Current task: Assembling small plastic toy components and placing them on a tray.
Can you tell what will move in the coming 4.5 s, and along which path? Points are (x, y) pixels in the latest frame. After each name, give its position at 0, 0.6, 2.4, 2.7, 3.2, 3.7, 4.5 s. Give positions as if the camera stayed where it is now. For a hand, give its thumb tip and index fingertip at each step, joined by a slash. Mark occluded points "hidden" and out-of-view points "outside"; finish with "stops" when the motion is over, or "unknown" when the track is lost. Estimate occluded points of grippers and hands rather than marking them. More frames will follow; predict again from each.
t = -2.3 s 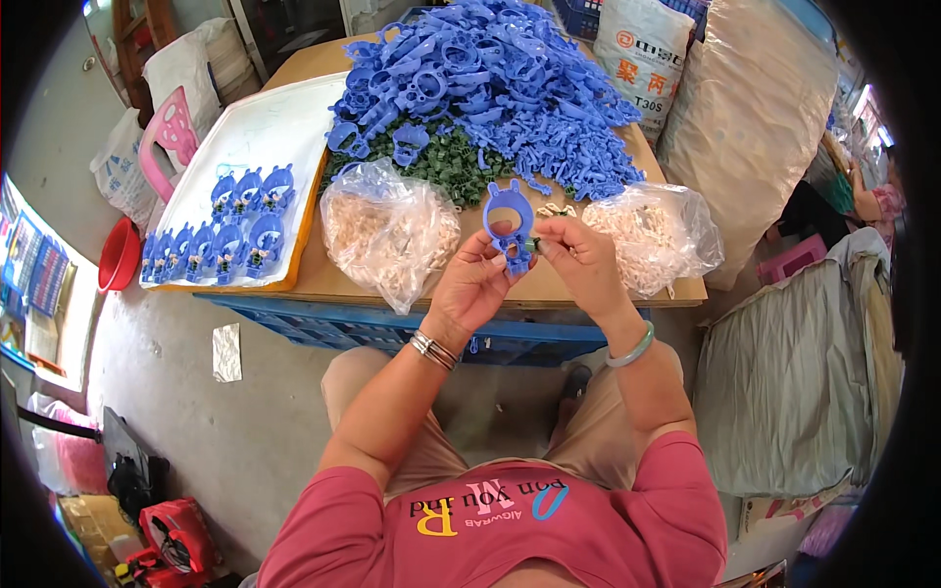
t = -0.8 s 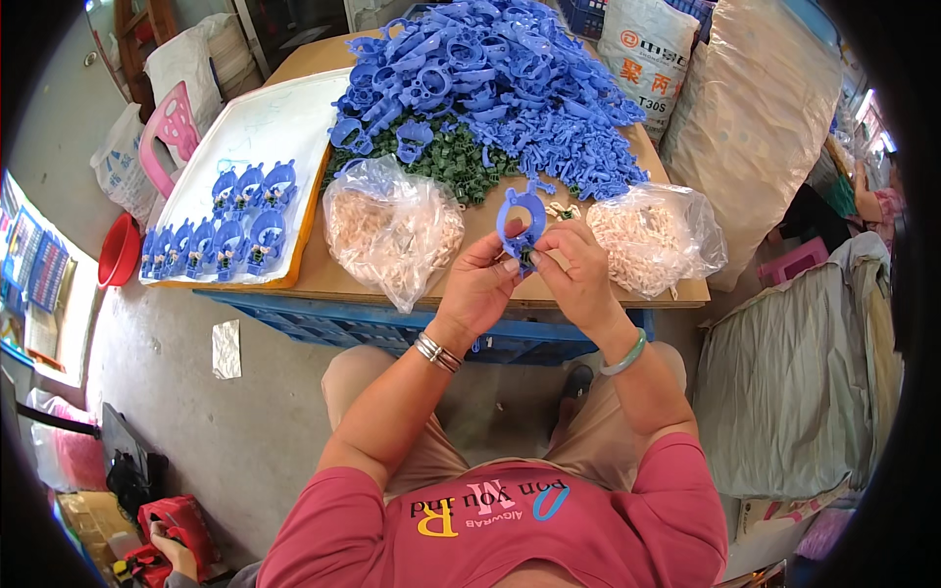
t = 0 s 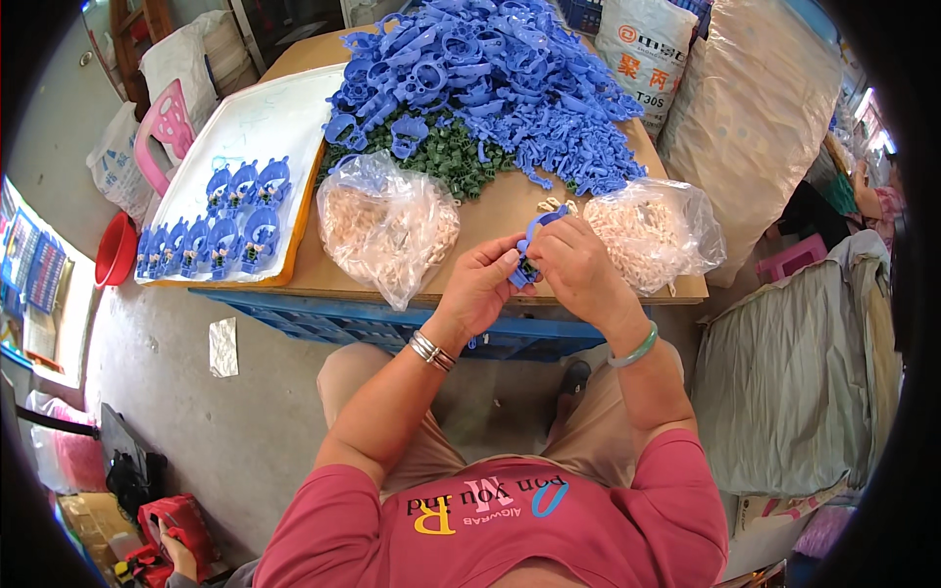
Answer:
blue bear-shaped toy shell: (532, 247) (533, 241) (495, 225) (501, 210) (510, 205) (502, 211) (519, 233)
small dark green plastic insert: (526, 268) (525, 261) (499, 243) hidden hidden hidden (520, 255)
small beige toy limb: hidden hidden hidden hidden hidden (375, 210) (573, 240)
left hand: (513, 252)/(529, 234) (510, 253)/(521, 226) (481, 236)/(488, 224) (466, 228)/(486, 215) (488, 231)/(500, 223) (479, 233)/(501, 229) (504, 252)/(517, 235)
right hand: (540, 261)/(540, 255) (543, 252)/(545, 246) (519, 224)/(509, 215) (416, 256)/(409, 259) (414, 223)/(414, 223) (396, 225)/(397, 227) (582, 241)/(575, 225)

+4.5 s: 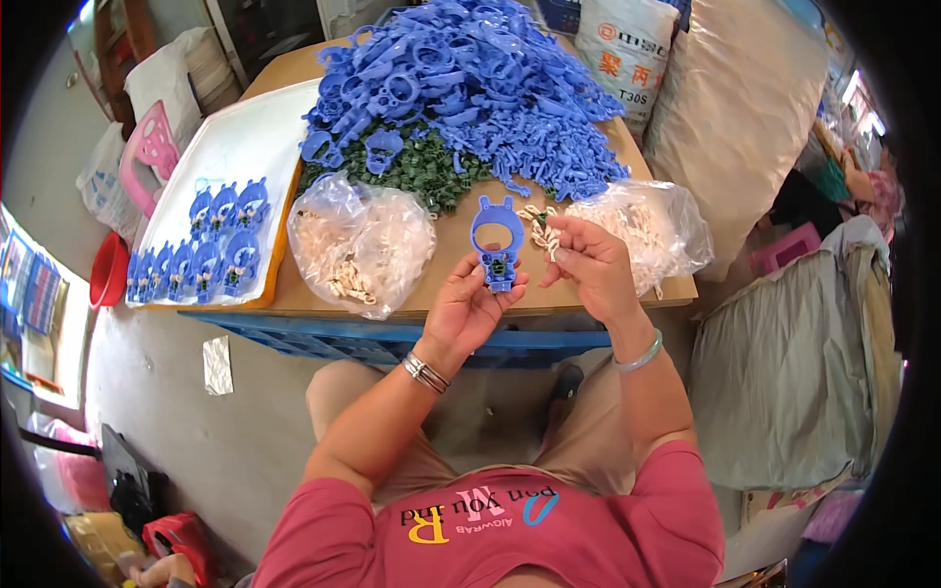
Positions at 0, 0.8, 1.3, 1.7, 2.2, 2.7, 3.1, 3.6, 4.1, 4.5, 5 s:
blue bear-shaped toy shell: (497, 245) (520, 261) (517, 259) (521, 260) (518, 259) (519, 261) (521, 264) (516, 260) (521, 262) (512, 271) (501, 265)
small dark green plastic insert: (498, 268) hidden hidden hidden hidden hidden hidden hidden (518, 285) (518, 290) (500, 289)
small beige toy limb: (551, 250) (514, 275) (510, 279) (512, 278) (513, 272) (513, 278) (513, 278) (504, 275) (508, 277) hidden hidden
left hand: (482, 265)/(495, 247) (501, 287)/(517, 264) (504, 286)/(516, 263) (506, 287)/(520, 263) (504, 287)/(518, 258) (505, 288)/(521, 261) (507, 288)/(527, 263) (500, 282)/(517, 252) (498, 281)/(519, 253) (504, 282)/(517, 268) (489, 275)/(503, 263)
right hand: (562, 251)/(553, 234) (528, 275)/(530, 274) (527, 287)/(524, 284) (528, 288)/(526, 285) (528, 287)/(528, 281) (528, 286)/(530, 281) (533, 289)/(531, 283) (535, 296)/(523, 283) (557, 259)/(564, 213) (536, 266)/(530, 237) (645, 218)/(644, 222)

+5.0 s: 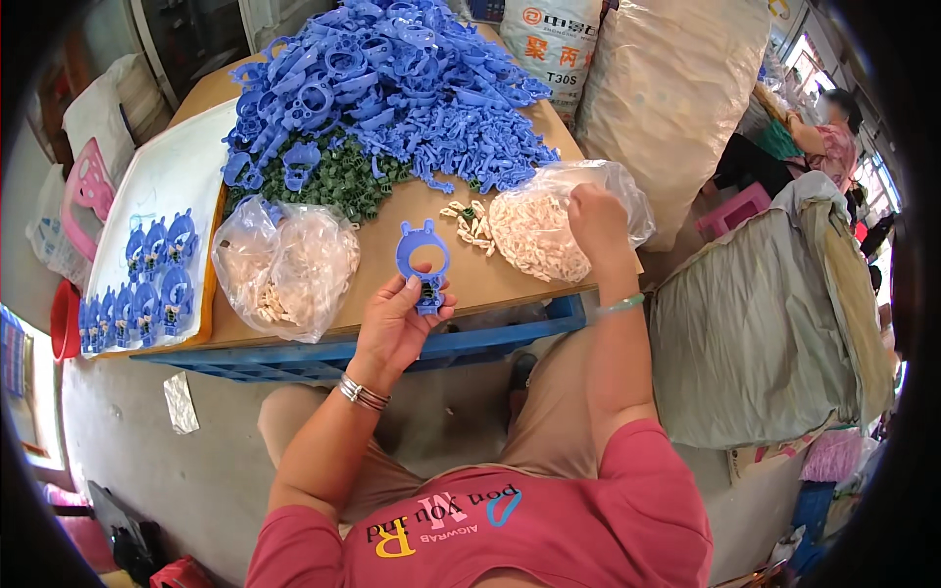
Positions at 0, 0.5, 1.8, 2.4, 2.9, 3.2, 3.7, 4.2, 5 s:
small beige toy limb: hidden hidden (586, 205) (486, 256) (448, 268) (440, 270) (431, 270) (448, 270) (445, 271)
left hand: (414, 280)/(428, 265) (410, 276)/(423, 261) (405, 271)/(423, 259) (407, 266)/(437, 263) (421, 274)/(431, 262) (424, 276)/(426, 260) (431, 282)/(425, 260) stops
right hand: (573, 198)/(574, 202) (575, 221)/(570, 218) (588, 201)/(583, 187) (496, 255)/(489, 245) (463, 271)/(459, 263) (458, 273)/(457, 268) (454, 270)/(453, 267) (460, 272)/(454, 256) (451, 261)/(461, 227)

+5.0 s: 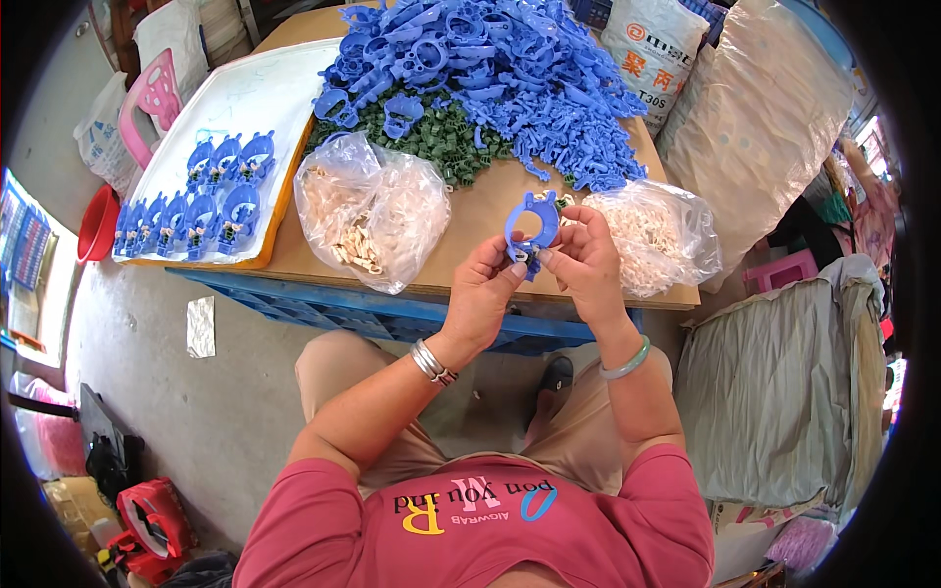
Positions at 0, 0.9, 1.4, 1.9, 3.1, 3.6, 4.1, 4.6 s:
blue bear-shaped toy shell: (529, 237) (522, 239) (526, 239) (532, 237) (535, 237) (542, 236) (494, 222) (489, 215)
small dark green plastic insert: hidden hidden hidden hidden (512, 260) (500, 249) (490, 239) (485, 231)
left hand: (520, 267)/(523, 234) (514, 254)/(518, 234) (519, 259)/(517, 226) (508, 254)/(511, 222) (503, 247)/(512, 226) (525, 275)/(532, 249) (471, 228)/(483, 228) (467, 224)/(476, 225)
right hand: (546, 246)/(561, 216) (549, 243)/(539, 242) (554, 250)/(541, 243) (530, 259)/(540, 230) (567, 235)/(559, 208) (570, 232)/(560, 221) (575, 210)/(571, 199) (544, 169)/(543, 166)

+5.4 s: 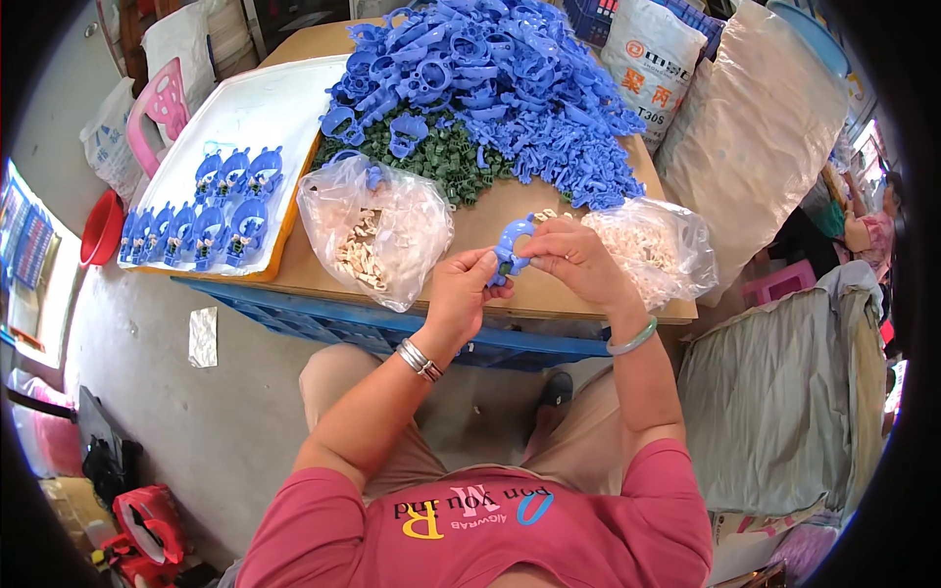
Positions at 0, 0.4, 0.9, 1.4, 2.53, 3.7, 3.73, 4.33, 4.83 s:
blue bear-shaped toy shell: (512, 248) (512, 248) (508, 251) (504, 259) (505, 263) (497, 253) (498, 253) (490, 252) (488, 252)
small dark green plastic insert: (504, 268) (503, 268) (501, 270) (500, 271) (499, 271) (490, 261) stops
small blue toy limb: hidden hidden hidden hidden hidden (550, 200) (546, 207) (499, 243) (497, 248)
left hand: (493, 254)/(506, 252) (494, 257)/(504, 251) (492, 258)/(504, 255) (485, 255)/(495, 257) (484, 256)/(495, 259) (470, 250)/(481, 253) stops
right hand: (535, 264)/(528, 255) (533, 258)/(529, 237) (526, 261)/(524, 246) (520, 252)/(520, 238) (516, 258)/(511, 233) (553, 208)/(550, 192) (549, 214)/(543, 196) (522, 259)/(503, 237) (519, 265)/(505, 243)

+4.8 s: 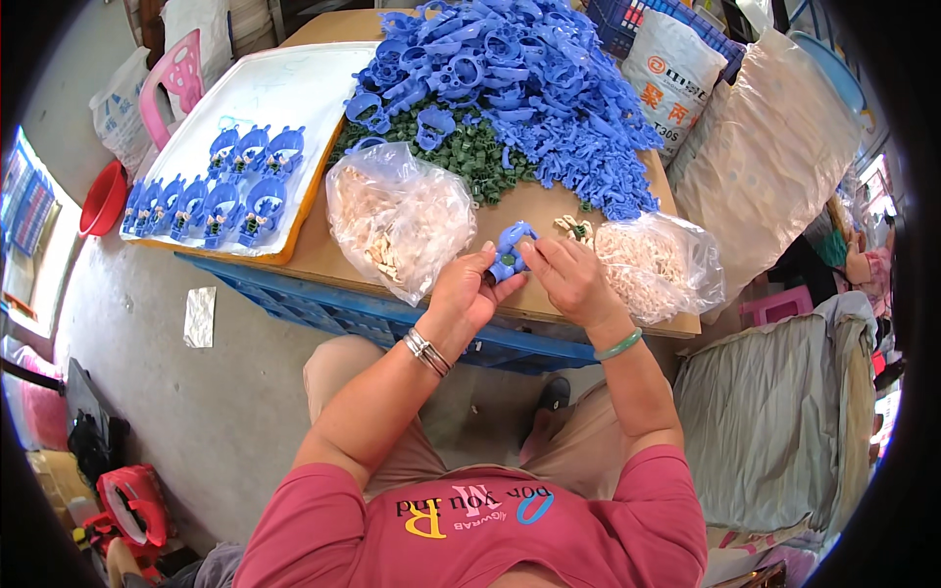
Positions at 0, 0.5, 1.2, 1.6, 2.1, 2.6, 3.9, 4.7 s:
blue bear-shaped toy shell: (510, 253) (512, 255) (516, 249) (544, 254) (531, 239) (201, 138) (198, 161) (192, 154)
small dark green plastic insert: (507, 260) (509, 262) (509, 261) (536, 268) (521, 258) hidden hidden hidden
left hand: (488, 243)/(499, 247) (493, 243)/(501, 253) (494, 245)/(501, 251) (516, 252)/(526, 258) (497, 248)/(510, 246) (191, 154)/(192, 149) (188, 158)/(182, 148) (554, 333)/(561, 328)
right hand: (540, 268)/(529, 245) (540, 275)/(529, 257) (534, 265)/(549, 208) (548, 254)/(568, 193) (597, 222)/(604, 185) (592, 235)/(595, 206) (584, 246)/(583, 216) (521, 174)/(515, 161)

